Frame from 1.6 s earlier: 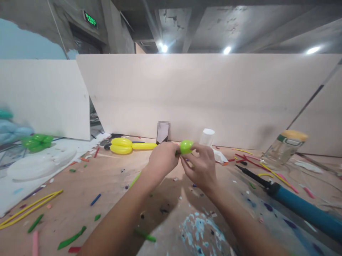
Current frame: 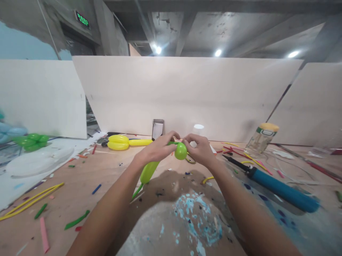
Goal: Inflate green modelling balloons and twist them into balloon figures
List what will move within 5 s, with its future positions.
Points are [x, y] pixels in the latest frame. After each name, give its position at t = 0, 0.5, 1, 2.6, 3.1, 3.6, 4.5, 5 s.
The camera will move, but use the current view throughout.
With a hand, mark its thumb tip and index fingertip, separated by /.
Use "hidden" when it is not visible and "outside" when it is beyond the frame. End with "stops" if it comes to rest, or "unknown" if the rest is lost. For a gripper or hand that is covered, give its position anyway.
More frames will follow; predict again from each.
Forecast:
light green modelling balloon: [180, 150] [178, 135] [178, 129] [165, 143] [165, 143] [164, 134] [164, 161] [165, 163]
left hand: [178, 146]/[181, 142] [168, 142]/[170, 140] [172, 138]/[170, 145] [165, 125]/[167, 131] [164, 136]/[167, 144] unknown
right hand: [186, 142]/[188, 147] [196, 133]/[199, 140] [198, 131]/[200, 127] [171, 145]/[169, 157] [167, 159]/[172, 169] [169, 160]/[171, 169] [171, 171]/[168, 182] [166, 163]/[160, 171]

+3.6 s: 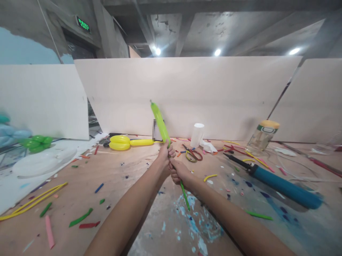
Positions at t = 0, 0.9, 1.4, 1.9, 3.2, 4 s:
light green modelling balloon: [164, 133] [164, 159] [165, 161] [165, 163] [176, 178] [188, 143]
right hand: [169, 158]/[172, 167] [172, 169]/[168, 179] [166, 161]/[161, 169] [164, 160]/[161, 171] [163, 154]/[161, 166] [181, 148]/[184, 141]

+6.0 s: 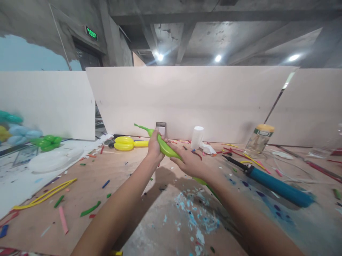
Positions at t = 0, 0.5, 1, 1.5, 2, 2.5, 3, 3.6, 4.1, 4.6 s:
light green modelling balloon: [170, 151] [164, 149] [166, 145] [176, 152] [175, 156] [173, 157] [176, 158] [171, 166] [161, 166] [169, 166]
left hand: [157, 126]/[159, 134] [160, 130]/[161, 138] [168, 134]/[168, 141] [139, 124]/[147, 132] [154, 128]/[154, 134] [157, 129]/[157, 137] [164, 130]/[164, 135] [171, 131]/[173, 133] [181, 151]/[182, 137] [175, 146]/[171, 134]
right hand: [171, 158]/[166, 143] [175, 155]/[165, 148] [174, 159]/[168, 156] [182, 161]/[181, 159] [169, 157]/[172, 162] [169, 158]/[173, 164] [169, 156]/[176, 166] [177, 147]/[176, 155] [195, 133]/[198, 142] [178, 146]/[179, 151]

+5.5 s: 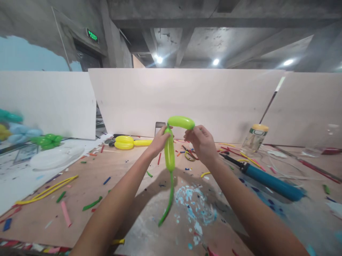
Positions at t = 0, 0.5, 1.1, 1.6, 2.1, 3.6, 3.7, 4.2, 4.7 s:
light green modelling balloon: [169, 144] [167, 138] [165, 141] [170, 135] [167, 151] [176, 127] [181, 138] [179, 143] [178, 143]
left hand: [171, 133]/[174, 130] [173, 135]/[174, 131] [172, 132]/[174, 138] [172, 140]/[171, 132] [177, 142]/[182, 139] [179, 146]/[171, 124] [180, 146]/[172, 124] [184, 150]/[184, 141] [187, 147]/[183, 151]
right hand: [193, 128]/[192, 134] [205, 124]/[205, 132] [199, 132]/[199, 131] [194, 135]/[195, 138] [184, 140]/[184, 146] [197, 132]/[197, 142] [197, 132]/[196, 142] [189, 137]/[193, 147] [188, 139]/[191, 148]

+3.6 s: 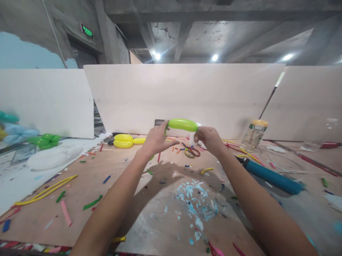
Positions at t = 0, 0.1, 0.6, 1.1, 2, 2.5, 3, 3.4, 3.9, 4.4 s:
light green modelling balloon: [176, 124] [180, 135] [179, 140] [178, 140] [171, 139] [180, 136] [179, 132] [180, 134] [176, 133] [176, 132]
left hand: [179, 143]/[171, 121] [180, 143]/[172, 121] [184, 147]/[184, 138] [187, 144]/[183, 148] [176, 147]/[175, 141] [176, 140]/[177, 144] [178, 139]/[176, 138] [175, 140]/[173, 140] [180, 139]/[175, 134] [174, 135]/[172, 137]
right hand: [197, 128]/[197, 138] [197, 129]/[196, 139] [189, 134]/[193, 144] [188, 135]/[191, 145] [201, 124]/[201, 128] [201, 125]/[201, 128] [212, 116]/[215, 119] [213, 121]/[215, 123] [199, 121]/[201, 124] [202, 118]/[202, 124]

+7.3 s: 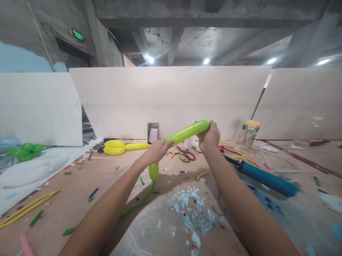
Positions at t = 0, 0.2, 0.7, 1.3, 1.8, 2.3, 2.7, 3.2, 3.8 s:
light green modelling balloon: [174, 139] [169, 139] [161, 133] [161, 151] [164, 159] [158, 155] [157, 164] [150, 162] [169, 135]
left hand: [173, 141]/[165, 152] [172, 145]/[169, 141] [167, 134]/[164, 131] [171, 136]/[170, 136] [170, 134]/[175, 139] [166, 134]/[168, 135] [161, 129]/[164, 132] [172, 147]/[171, 138] [164, 140]/[163, 148]
right hand: [210, 120]/[207, 123] [205, 119]/[203, 127] [184, 129]/[182, 141] [174, 139]/[179, 147] [166, 146]/[167, 150] [170, 139]/[173, 146] [174, 137]/[177, 143] [187, 124]/[186, 129] [206, 120]/[208, 127]

